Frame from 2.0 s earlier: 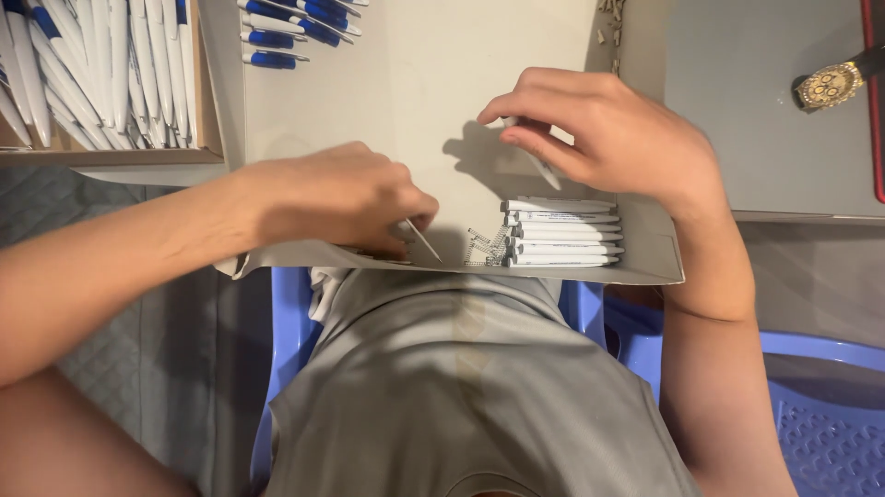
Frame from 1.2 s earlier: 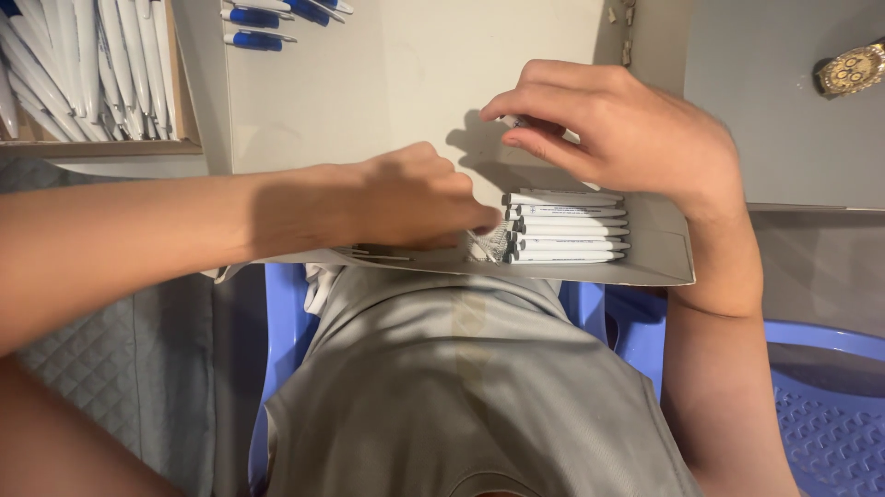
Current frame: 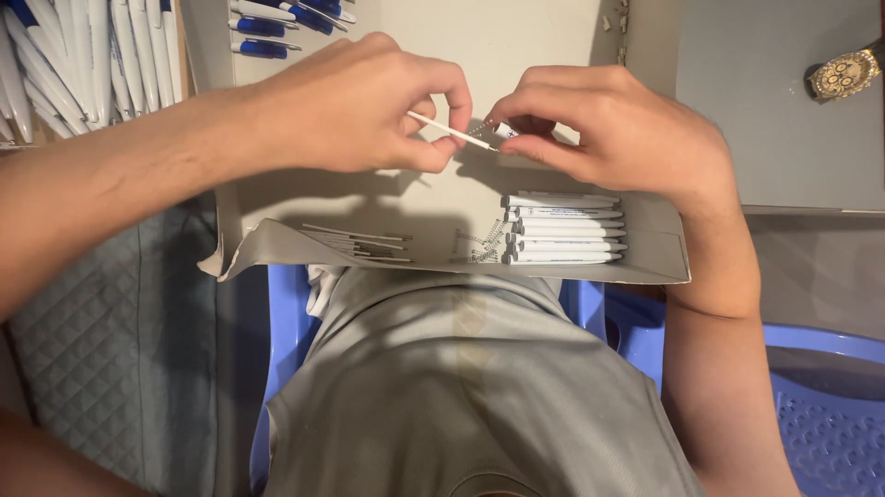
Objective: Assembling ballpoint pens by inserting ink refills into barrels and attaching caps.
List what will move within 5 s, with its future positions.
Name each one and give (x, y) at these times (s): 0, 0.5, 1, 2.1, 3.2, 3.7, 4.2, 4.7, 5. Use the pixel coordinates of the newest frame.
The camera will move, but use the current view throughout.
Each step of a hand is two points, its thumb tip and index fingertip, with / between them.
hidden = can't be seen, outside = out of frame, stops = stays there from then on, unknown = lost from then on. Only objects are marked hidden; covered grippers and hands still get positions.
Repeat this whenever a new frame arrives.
white pen barrel: (536, 134) (539, 134) (565, 129) hidden (541, 122) (547, 147) (525, 121) (506, 129) (506, 129)
thin white ink refill: (448, 130) (456, 135) (437, 131) (436, 104) (464, 103) (505, 100) (514, 86) (530, 102) hidden
small metal spring: (495, 152) (504, 152) (496, 131) (501, 101) (499, 110) (521, 110) hidden hidden hidden
left hand: (441, 152)/(446, 142) (467, 159)/(457, 153) (437, 137)/(440, 148) (447, 110)/(424, 128) (464, 103)/(455, 107) (480, 102)/(519, 61) (513, 89)/(517, 61) (498, 67)/(525, 84) (507, 67)/(519, 82)
right hand: (506, 145)/(498, 127) (510, 137)/(494, 130) (518, 118)/(519, 123) (526, 95)/(531, 102) (512, 131)/(509, 106) (511, 127)/(513, 105) (516, 117)/(508, 95) (512, 132)/(523, 109) (514, 135)/(524, 110)

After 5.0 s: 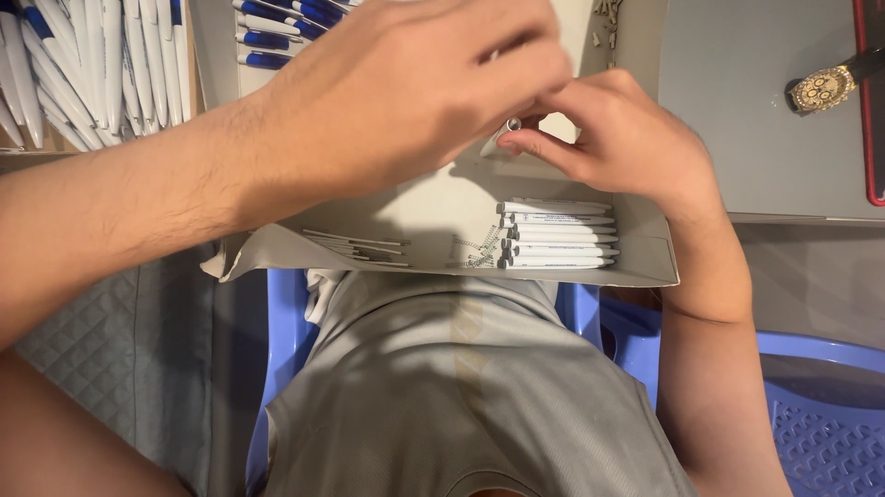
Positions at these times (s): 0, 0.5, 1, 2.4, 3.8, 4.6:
white pen barrel: (501, 137) (487, 139) hidden (478, 141) (476, 122) (472, 126)
left hand: (499, 75)/(510, 89) (463, 123)/(482, 131) (476, 126)/(467, 132) (490, 131)/(480, 129) (480, 118)/(466, 77) (480, 132)/(463, 78)
right hand: (508, 143)/(518, 119) (508, 145)/(506, 119) (582, 37)/(585, 46) (623, 115)/(618, 130) (527, 78)/(508, 87) (492, 106)/(489, 107)

